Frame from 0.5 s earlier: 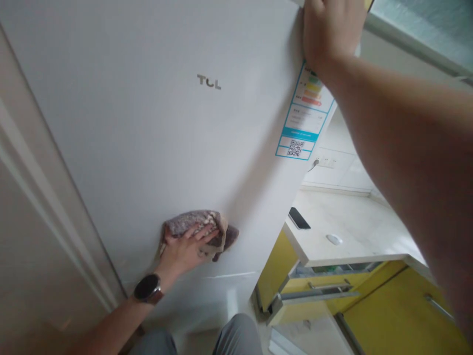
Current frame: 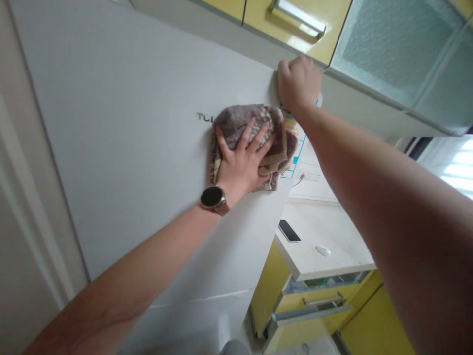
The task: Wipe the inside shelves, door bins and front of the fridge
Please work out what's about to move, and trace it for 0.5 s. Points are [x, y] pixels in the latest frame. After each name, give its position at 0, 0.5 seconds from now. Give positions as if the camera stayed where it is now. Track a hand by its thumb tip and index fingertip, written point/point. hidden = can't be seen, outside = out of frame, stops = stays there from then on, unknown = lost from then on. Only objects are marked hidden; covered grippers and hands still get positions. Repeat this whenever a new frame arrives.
brown patterned cloth: [251, 146] [264, 231]
left hand: [271, 173]/[277, 137] [268, 246]/[284, 232]

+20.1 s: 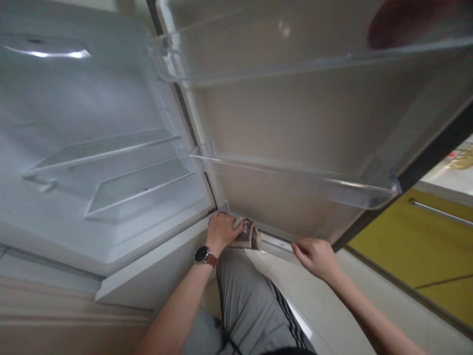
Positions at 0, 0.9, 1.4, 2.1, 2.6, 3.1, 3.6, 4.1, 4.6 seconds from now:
brown patterned cloth: [241, 233] [249, 238] [251, 240] [272, 251] [238, 232] [268, 246] [259, 244] [237, 230] [259, 242]
white fridge door: [299, 123] [291, 123] [294, 128] [293, 127] [292, 128] [288, 128] [290, 132] [290, 131] [295, 131]
left hand: [241, 222]/[234, 227] [247, 231]/[241, 232] [254, 231]/[250, 236] [276, 246]/[266, 245] [235, 225]/[233, 228] [271, 242]/[267, 244] [261, 240]/[255, 238] [235, 222]/[233, 228] [258, 233]/[256, 238]
right hand: [292, 244]/[303, 257] [303, 245]/[304, 261] [308, 250]/[304, 264] [306, 251]/[311, 270] [309, 251]/[306, 267] [316, 251]/[307, 266] stops

